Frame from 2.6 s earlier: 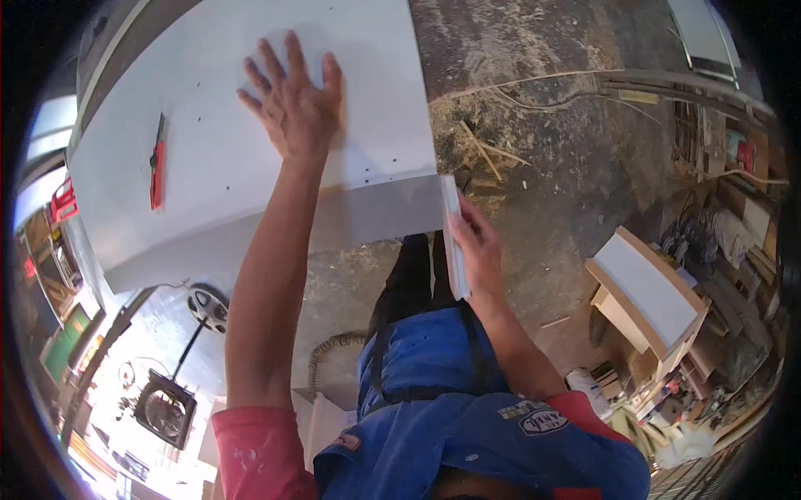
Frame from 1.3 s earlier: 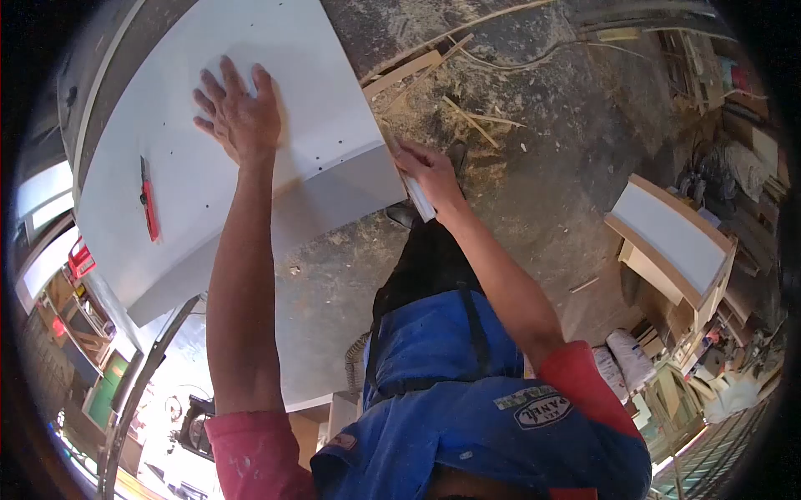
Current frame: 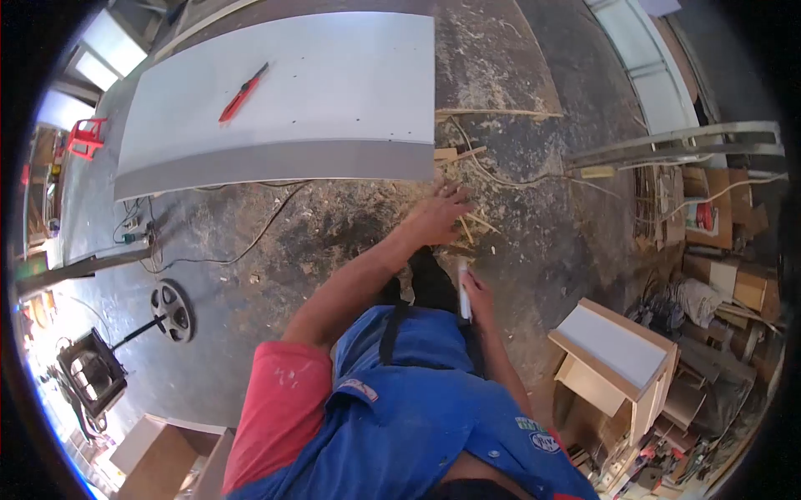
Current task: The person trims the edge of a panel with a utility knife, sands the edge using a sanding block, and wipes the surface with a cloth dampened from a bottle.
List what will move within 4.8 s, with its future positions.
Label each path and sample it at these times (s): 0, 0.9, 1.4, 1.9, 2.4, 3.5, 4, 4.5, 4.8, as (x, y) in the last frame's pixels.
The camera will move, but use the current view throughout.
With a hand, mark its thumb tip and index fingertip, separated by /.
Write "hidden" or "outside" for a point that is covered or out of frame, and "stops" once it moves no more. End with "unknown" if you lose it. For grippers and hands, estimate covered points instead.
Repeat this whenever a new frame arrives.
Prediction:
sanding block: (464, 290) (434, 181) (248, 92) (187, 159) (256, 179) (256, 70) (265, 7) stops
red utility knife: (242, 94) (242, 94) (242, 94) (242, 94) (242, 94) (242, 94) (242, 94) (255, 72) (214, 42)
left hand: (453, 227)/(467, 192) (209, 183)/(214, 180) (135, 211)/(134, 212) (117, 192)/(121, 191) (130, 181)/(134, 177) (142, 218)/(132, 216) (186, 292)/(182, 291) (163, 252)/(165, 249) (160, 274)/(160, 273)
right hand: (461, 271)/(462, 265) (404, 161)/(413, 145) (205, 79)/(216, 79) (152, 145)/(167, 139) (233, 158)/(254, 157) (248, 48)/(252, 49) (240, 74)/(252, 58) (250, 69)/(264, 63) (216, 44)/(214, 37)

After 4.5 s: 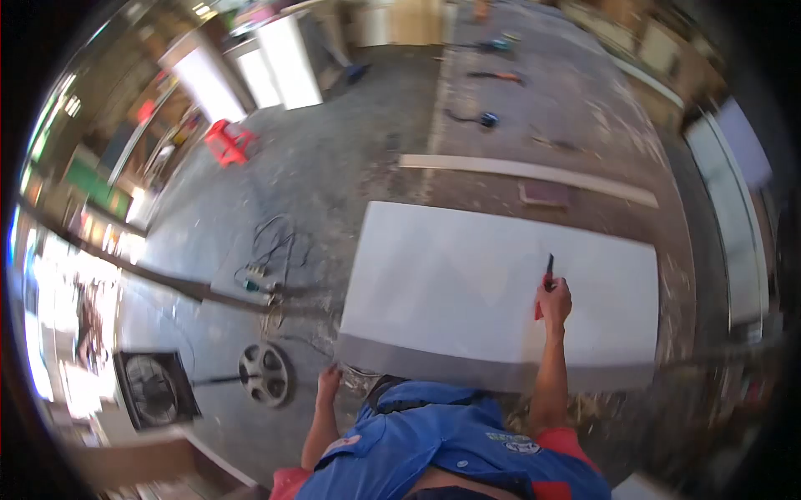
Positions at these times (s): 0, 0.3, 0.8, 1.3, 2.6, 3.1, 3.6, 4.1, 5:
red utility knife: (546, 287) (510, 219) (498, 201) stops
green trim router: (255, 286) (255, 286) (255, 286) (255, 286) (255, 286) (255, 283) (260, 291) (254, 263) (274, 179)
left hand: (341, 370)/(339, 365) (343, 401)/(337, 394) (380, 470)/(378, 471) (325, 438)/(322, 431) (243, 298)/(246, 296) (237, 268)/(236, 272) (248, 272)/(251, 278) (243, 247)/(247, 252) (206, 137)/(210, 141)
right hand: (540, 280)/(551, 278) (506, 221)/(504, 209) (412, 285)/(409, 274) (393, 295)/(395, 281) (283, 262)/(286, 255) (279, 251)/(287, 253) (261, 226)/(269, 228) (267, 235)/(273, 235) (263, 184)/(282, 172)

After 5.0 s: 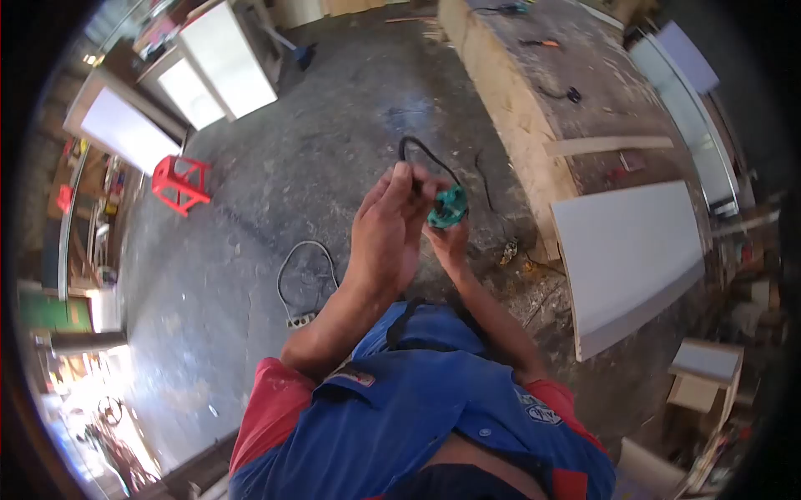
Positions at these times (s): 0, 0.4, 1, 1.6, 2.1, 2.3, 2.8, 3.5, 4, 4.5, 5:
green trim router: (447, 206) (507, 217) (531, 262) (520, 349) (548, 410) (551, 408) (582, 428) (588, 400) (569, 356) (558, 211) (558, 143)
left hand: (395, 161)/(416, 170) (478, 143)/(486, 99) (492, 216)/(510, 174) (501, 292)/(528, 268) (573, 385)/(580, 381) (563, 386)/(570, 380) (574, 402)/(590, 398) (593, 415)/(632, 384) (575, 373)/(621, 312) (538, 178)/(554, 129) (561, 149)/(573, 116)
right hand: (418, 219)/(445, 192) (522, 203)/(499, 190) (572, 249)/(540, 231) (511, 363)/(557, 357) (561, 420)/(584, 415) (561, 414)/(588, 408) (590, 410)/(602, 413) (582, 399)/(613, 392) (572, 359)/(603, 338) (561, 214)/(583, 187) (558, 151)/(579, 134)

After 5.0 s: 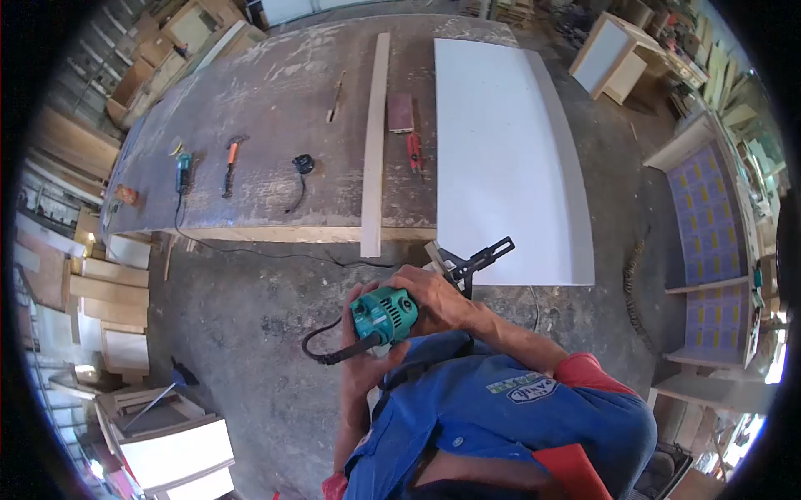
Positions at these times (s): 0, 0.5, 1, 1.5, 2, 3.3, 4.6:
green trim router: (390, 312) (352, 228) (279, 180) (262, 172) (255, 169) stops
left hand: (408, 338)/(361, 283) (369, 246)/(326, 215) (275, 289)/(266, 271) (271, 388)/(273, 388) (283, 369)/(284, 367) (186, 341)/(194, 346) (158, 303)/(167, 312)
right hand: (401, 317)/(386, 284) (362, 236)/(340, 207) (285, 177)/(265, 176) (267, 169)/(254, 171) (264, 167)/(246, 164) (115, 221)/(113, 217) (109, 209)/(105, 206)

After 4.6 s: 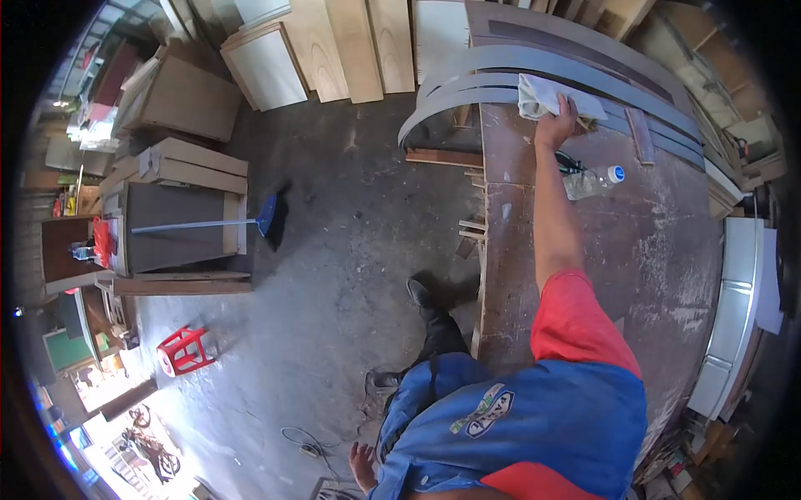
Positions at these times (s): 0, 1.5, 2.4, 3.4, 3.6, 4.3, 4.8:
white cloth: (551, 99) outside outside outside outside outside outside
small white-faced wooden block: (583, 122) outside outside outside hidden hidden hidden
left hand: (363, 444)/(357, 436) outside/(272, 491) outside outside outside outside outside
right hand: (552, 107)/(559, 90) outside outside outside outside outside outside

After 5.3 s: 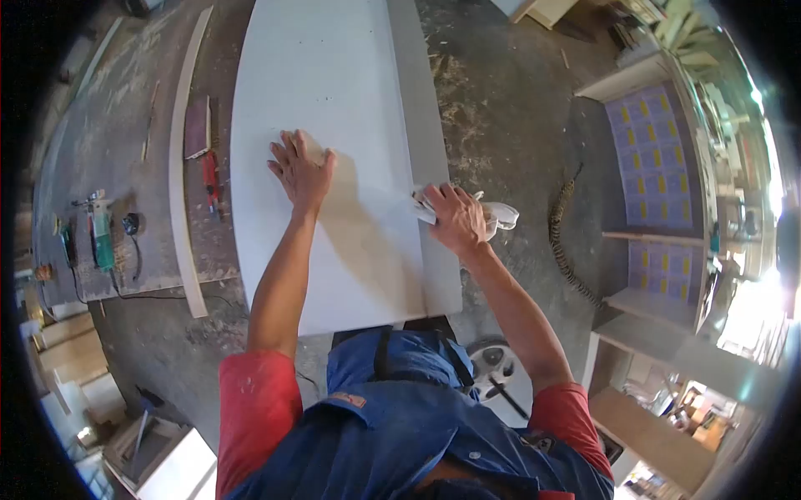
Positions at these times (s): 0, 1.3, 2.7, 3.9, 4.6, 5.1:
white cloth: (469, 214) (445, 344) (451, 220) (124, 353) (122, 334) (121, 323)
left hand: (325, 149)/(297, 129) (332, 136)/(299, 121) (326, 320)/(329, 311) (128, 423)/(126, 410) (80, 368)/(80, 362) (46, 299)/(45, 295)
right hand: (436, 212)/(431, 189) (439, 351)/(435, 332) (422, 217)/(431, 191) (128, 359)/(120, 345) (134, 331)/(142, 320) (116, 328)/(126, 326)

